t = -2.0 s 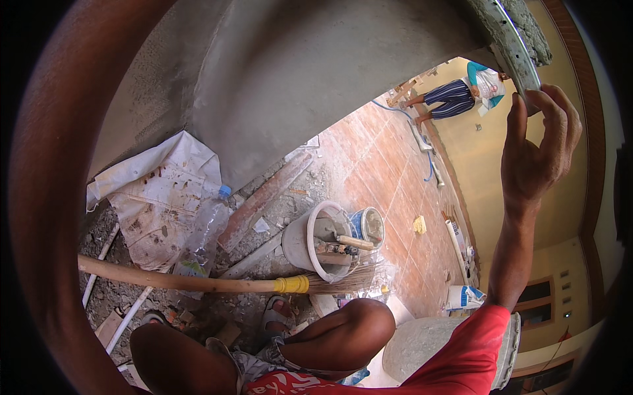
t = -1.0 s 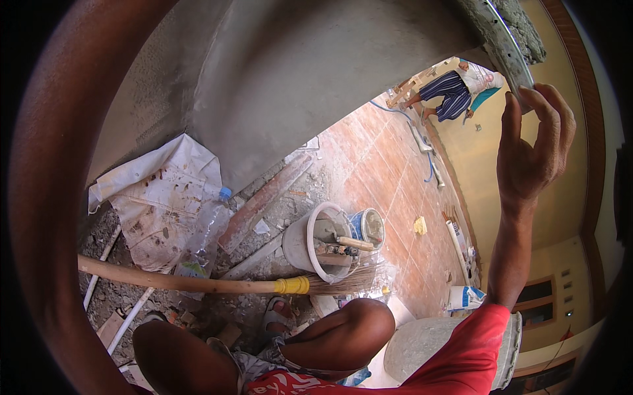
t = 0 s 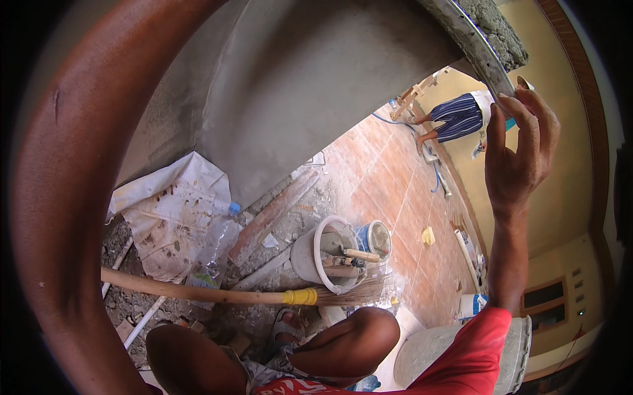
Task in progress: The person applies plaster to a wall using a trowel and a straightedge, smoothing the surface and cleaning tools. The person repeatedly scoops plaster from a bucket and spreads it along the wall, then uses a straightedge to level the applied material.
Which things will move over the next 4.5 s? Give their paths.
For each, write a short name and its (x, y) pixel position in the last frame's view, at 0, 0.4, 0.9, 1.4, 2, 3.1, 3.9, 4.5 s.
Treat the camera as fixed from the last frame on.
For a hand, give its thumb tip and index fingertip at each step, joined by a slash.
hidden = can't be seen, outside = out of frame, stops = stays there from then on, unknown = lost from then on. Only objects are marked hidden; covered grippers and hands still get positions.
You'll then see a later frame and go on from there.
metal straightedge: (465, 28) (461, 23) (464, 26) (467, 29) (476, 37) stops

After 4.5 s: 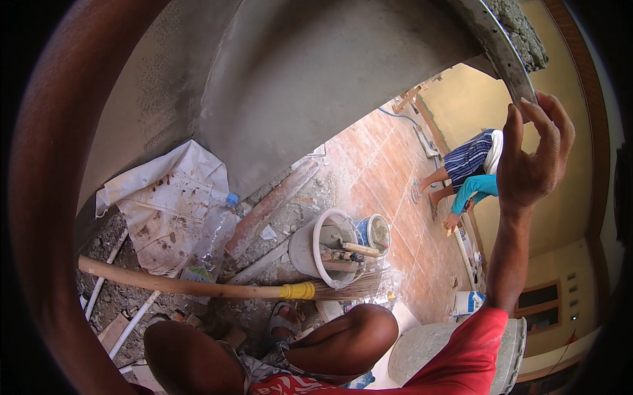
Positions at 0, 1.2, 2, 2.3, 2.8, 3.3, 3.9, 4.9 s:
metal straightedge: (490, 30) (490, 29) (490, 26) (489, 26) (501, 30) (516, 34) (538, 45) (549, 74)
right hand: (514, 109)/(520, 103) (514, 109)/(525, 102) (516, 108)/(526, 102) (515, 107)/(526, 101) (522, 109)/(531, 102) (532, 110)/(543, 101) (552, 121)/(562, 117) (605, 148)/(600, 126)

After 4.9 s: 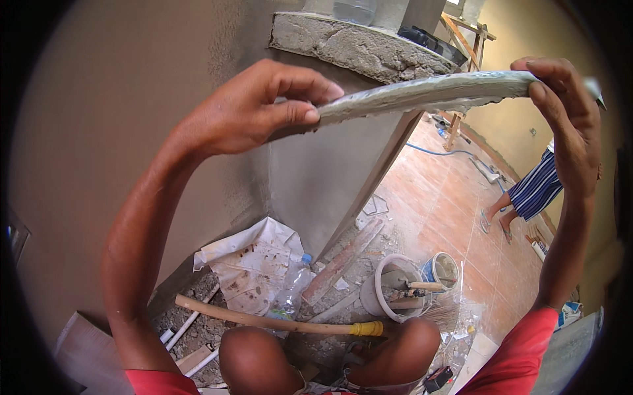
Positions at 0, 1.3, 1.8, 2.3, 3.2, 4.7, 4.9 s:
metal straightedge: (420, 94) (399, 283) (382, 255) (369, 263) (382, 253) (386, 237) (382, 239)
left hand: (324, 121)/(340, 97) (379, 264)/(381, 278) (379, 263)/(383, 258) (379, 267)/(384, 263) (379, 254)/(381, 243) (383, 260)/(385, 261) (377, 263)/(378, 264)

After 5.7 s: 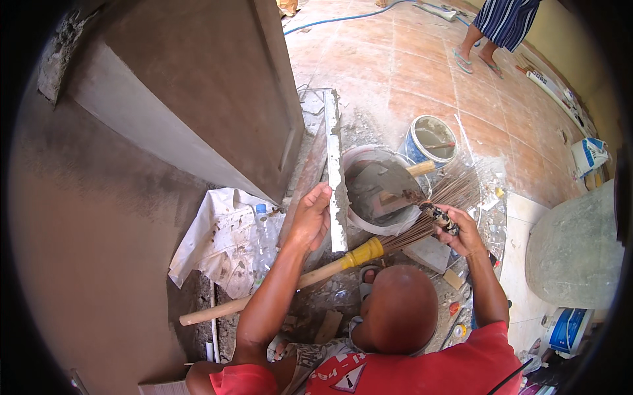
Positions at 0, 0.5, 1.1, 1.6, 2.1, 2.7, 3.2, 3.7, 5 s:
metal straightedge: (335, 170) (337, 148) (354, 125) (353, 118) (371, 126) (386, 139) (398, 153) (404, 163) (360, 165)
putty knife with black handle: (419, 201) (411, 217) (407, 223) (403, 220) (410, 216) (431, 204) (461, 188) (507, 169) (478, 173)
left hand: (327, 187)/(340, 183) (333, 163)/(346, 162) (351, 155)/(364, 147) (355, 156)/(363, 147) (372, 171)/(374, 160) (381, 186)/(384, 174) (388, 200)/(391, 186) (388, 211)/(388, 196) (353, 201)/(363, 194)
right hand: (451, 208)/(434, 206) (432, 247)/(433, 227) (427, 259)/(429, 239) (415, 255)/(418, 237) (409, 250)/(414, 233) (408, 241)/(414, 222) (417, 226)/(424, 208) (425, 206)/(433, 186) (432, 218)/(439, 194)

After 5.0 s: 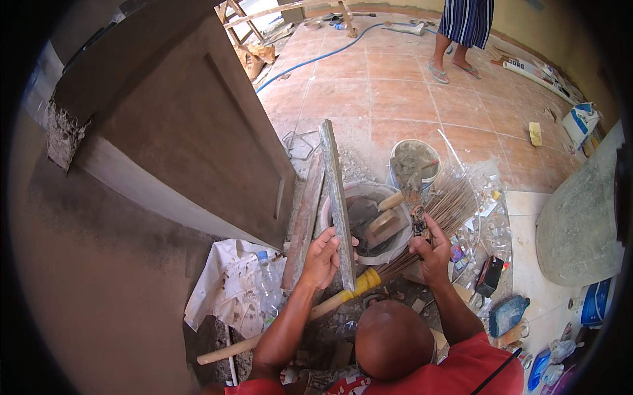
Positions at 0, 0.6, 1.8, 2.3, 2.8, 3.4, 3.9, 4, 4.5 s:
metal straightedge: (338, 203) (347, 216) (368, 227) (370, 233) (360, 233) (366, 239) (361, 242) (360, 244) (362, 250)
putty knife with black handle: (415, 196) (400, 206) (398, 209) (405, 226) (422, 237) (404, 245) (397, 250) (396, 250) (390, 245)
left hand: (336, 238)/(347, 230) (339, 235)/(353, 229) (362, 241)/(368, 237) (364, 245)/(368, 242) (355, 243)/(360, 243) (360, 247)/(363, 246) (359, 252)/(360, 247) (359, 253)/(359, 248) (361, 259)/(360, 255)
right hand: (415, 240)/(420, 215) (404, 241)/(409, 221) (408, 234)/(408, 219) (413, 251)/(413, 236) (430, 256)/(428, 242) (418, 255)/(410, 253) (419, 265)/(414, 249) (418, 266)/(411, 250) (412, 262)/(405, 245)

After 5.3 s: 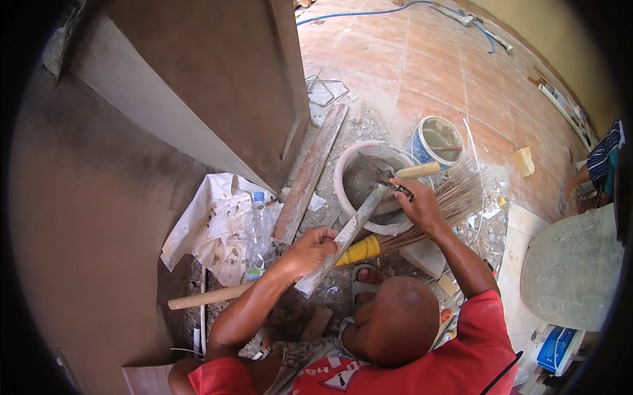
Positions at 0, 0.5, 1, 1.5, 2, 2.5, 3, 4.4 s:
metal straightedge: (345, 237) (350, 240) (350, 246) (351, 247) (361, 239) (354, 232) (355, 208) (326, 212)
putty knife with black handle: (381, 178) (391, 189) (386, 178) (393, 181) (407, 180) (401, 203) (425, 223) hidden
left hand: (339, 246)/(341, 243) (345, 249)/(346, 243) (342, 260)/(340, 250) (344, 262)/(339, 247) (356, 244)/(361, 240) (353, 224)/(358, 221) (349, 218)/(351, 212) (306, 221)/(305, 218)
right hand: (399, 195)/(396, 181) (410, 205)/(404, 191) (405, 188)/(399, 176) (410, 187)/(402, 180) (425, 193)/(418, 182) (416, 221)/(412, 208) (432, 244)/(436, 225) (401, 199)/(403, 180)

